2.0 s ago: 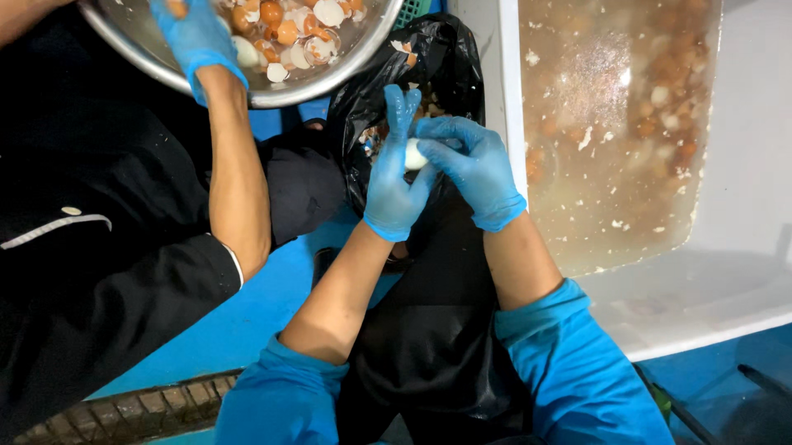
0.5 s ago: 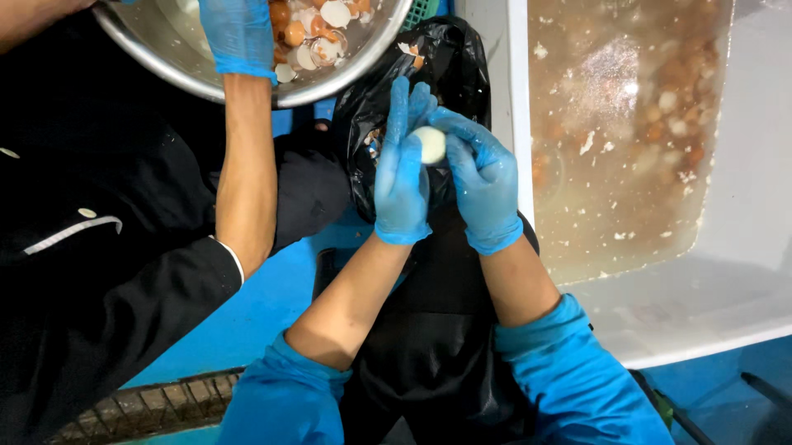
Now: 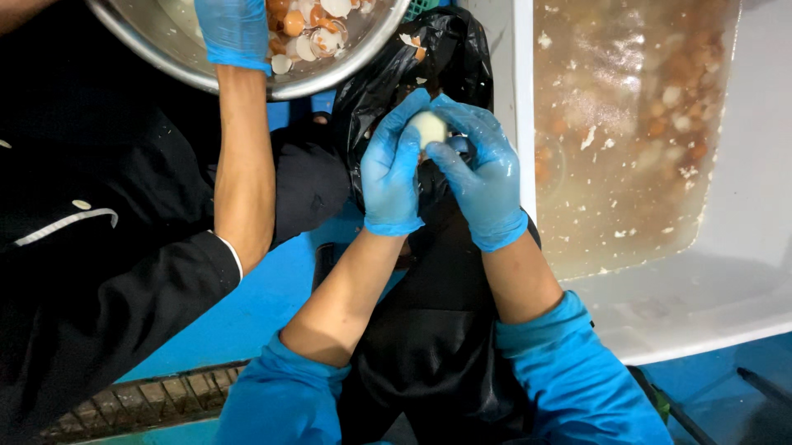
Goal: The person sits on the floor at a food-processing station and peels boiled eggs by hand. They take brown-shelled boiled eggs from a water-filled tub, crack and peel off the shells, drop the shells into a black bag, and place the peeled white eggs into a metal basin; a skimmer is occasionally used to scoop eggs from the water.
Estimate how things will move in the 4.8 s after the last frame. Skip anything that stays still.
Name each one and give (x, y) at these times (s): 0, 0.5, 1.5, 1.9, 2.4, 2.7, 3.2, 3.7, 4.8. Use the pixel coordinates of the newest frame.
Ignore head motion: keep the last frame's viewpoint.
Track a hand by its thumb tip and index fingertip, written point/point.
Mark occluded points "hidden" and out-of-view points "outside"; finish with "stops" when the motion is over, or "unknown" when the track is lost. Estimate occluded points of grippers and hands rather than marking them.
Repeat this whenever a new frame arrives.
white peeled boiled egg: (428, 130) (420, 124) (425, 154) (425, 151) (425, 157) (422, 153) (431, 155) (433, 158) (435, 167)
left hand: (412, 131)/(415, 99) (400, 128)/(410, 98) (403, 128)/(434, 131) (404, 127)/(438, 123) (411, 132)/(430, 137) (401, 131)/(424, 132) (409, 140)/(425, 125) (413, 142)/(432, 127) (426, 149)/(443, 124)
right hand: (432, 148)/(442, 113) (446, 140)/(452, 129) (430, 151)/(439, 133) (465, 128)/(464, 107) (434, 149)/(438, 140) (445, 148)/(446, 134) (464, 139)/(462, 128) (463, 139)/(466, 118) (454, 148)/(462, 124)

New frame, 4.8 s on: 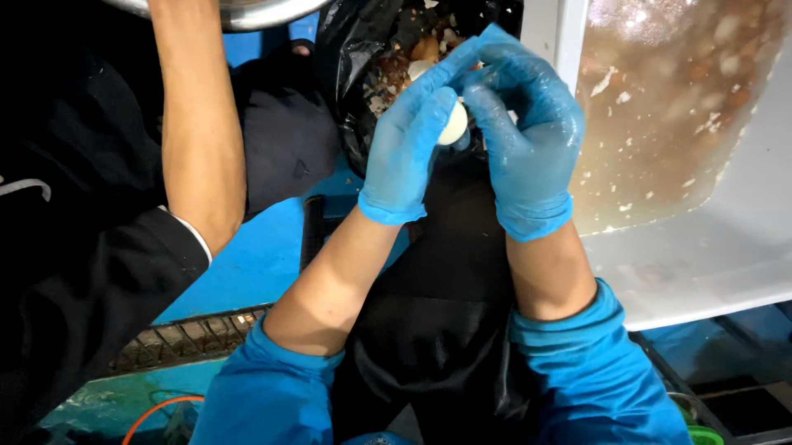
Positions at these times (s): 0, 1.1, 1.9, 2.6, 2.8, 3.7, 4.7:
white peeled boiled egg: (449, 121) (417, 102) (449, 84) (428, 78) (412, 70) (445, 96) (430, 88)
left hand: (440, 99)/(461, 62) (393, 71)/(447, 45) (428, 86)/(435, 49) (428, 95)/(422, 44) (420, 93)/(401, 36) (457, 116)/(440, 65) (433, 99)/(435, 61)
right hand: (476, 96)/(489, 63) (488, 73)/(504, 22) (447, 104)/(463, 62) (488, 73)/(490, 57) (481, 77)/(481, 56) (479, 78)/(473, 64) (486, 88)/(503, 20)

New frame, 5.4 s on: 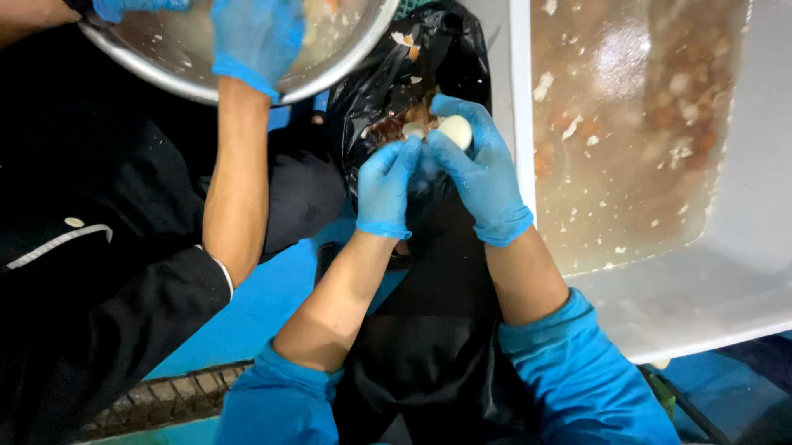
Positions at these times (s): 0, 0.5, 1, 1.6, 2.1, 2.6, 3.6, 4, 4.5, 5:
white peeled boiled egg: (454, 132) (426, 155) (447, 1) hidden hidden hidden hidden hidden hidden hidden
brown-shelled boiled egg: hidden hidden hidden hidden hidden hidden hidden (554, 165) (583, 227) (569, 216)
left hand: (414, 145)/(424, 145) (416, 128)/(439, 125) outside (315, 40)/(293, 28) outside (586, 109)/(565, 98) (575, 101)/(588, 77) (575, 99)/(582, 79) (591, 132)/(589, 80) (636, 250)/(623, 205)
right hand: (433, 139)/(440, 109) (458, 124)/(459, 87) (498, 82)/(545, 12) (498, 79)/(543, 15) (502, 78)/(522, 49) (589, 175)/(602, 164) (546, 149)/(557, 145) (549, 149)/(559, 141) (591, 225)/(592, 201) (560, 228)/(591, 194)

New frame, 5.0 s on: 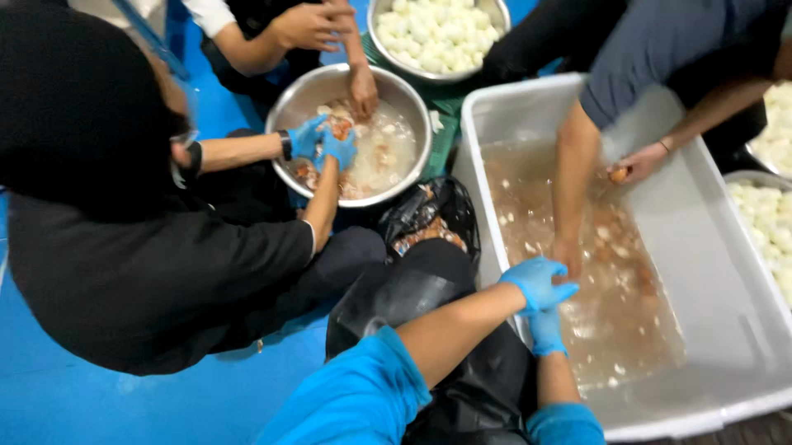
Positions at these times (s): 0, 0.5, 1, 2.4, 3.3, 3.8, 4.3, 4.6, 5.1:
brown-shelled boiled egg: (538, 288) (525, 280) (492, 227) (459, 239) (452, 242) (450, 238) (443, 239) (436, 234) (443, 235)
left hand: (576, 288)/(565, 270) (520, 253)/(518, 241) (492, 229)/(498, 219) (458, 241)/(458, 237) (457, 245)/(457, 240) (451, 239)/(451, 240) (435, 241)/(438, 232) (430, 237)/(430, 226) (441, 235)/(440, 227)
right hand: (527, 281)/(542, 263) (514, 273)/(526, 260) (499, 233)/(495, 224) (464, 243)/(464, 224) (457, 242)/(458, 235) (456, 243)/(456, 230) (461, 238)/(456, 229) (457, 238)/(454, 224) (454, 234)/(452, 223)

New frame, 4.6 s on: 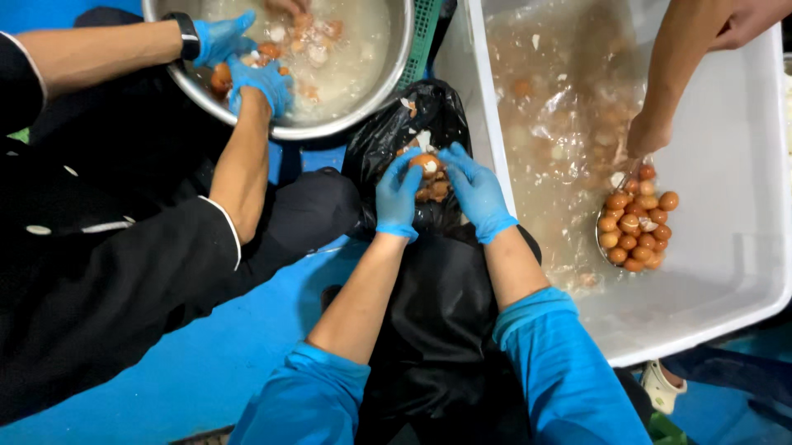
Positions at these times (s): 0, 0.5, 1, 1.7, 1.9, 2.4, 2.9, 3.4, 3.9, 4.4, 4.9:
brown-shelled boiled egg: (424, 164) (434, 168) (440, 169) (429, 164) (428, 163) (432, 164) (442, 171) (433, 166) stops
left hand: (418, 170)/(416, 153) (432, 169)/(430, 156) (437, 172)/(430, 158) (419, 171)/(416, 151) (420, 172)/(415, 151) (435, 173)/(432, 162) (441, 174)/(438, 162) (431, 174)/(425, 153) (439, 180)/(429, 154) (444, 176)/(430, 154) (431, 178)/(424, 151)

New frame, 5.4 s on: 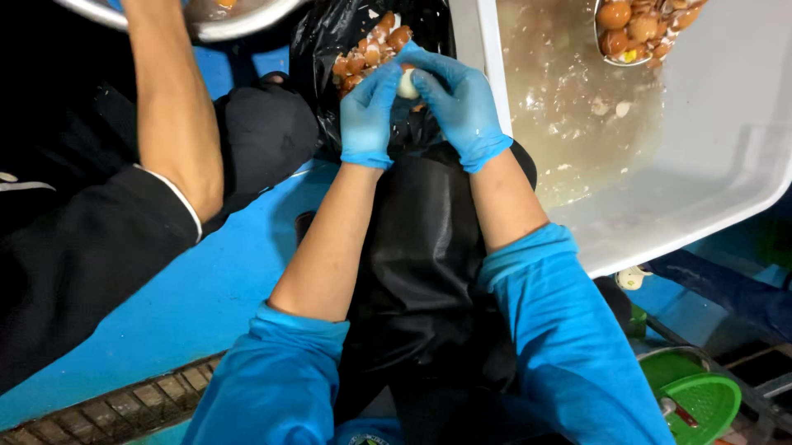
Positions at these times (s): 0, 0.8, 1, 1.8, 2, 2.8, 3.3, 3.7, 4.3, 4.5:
brown-shelled boiled egg: (407, 83) (415, 82) (420, 81) (406, 61) (407, 72) (411, 69) (389, 66) (403, 62) (402, 62) (393, 62)
left hand: (395, 76)/(399, 62) (407, 75)/(409, 71) (410, 75)/(411, 53) (409, 72)/(402, 42) (405, 74)/(396, 43) (401, 74)/(396, 44) (381, 75)/(374, 34) (390, 64)/(389, 35) (391, 64)/(390, 26) (381, 60)/(387, 25)
right hand: (418, 79)/(412, 56) (431, 63)/(423, 59) (437, 60)/(433, 54) (422, 67)/(420, 43) (422, 67)/(414, 44) (439, 50)/(432, 49) (423, 62)/(423, 51) (417, 67)/(416, 40) (437, 57)/(432, 39) (439, 56)/(435, 34)

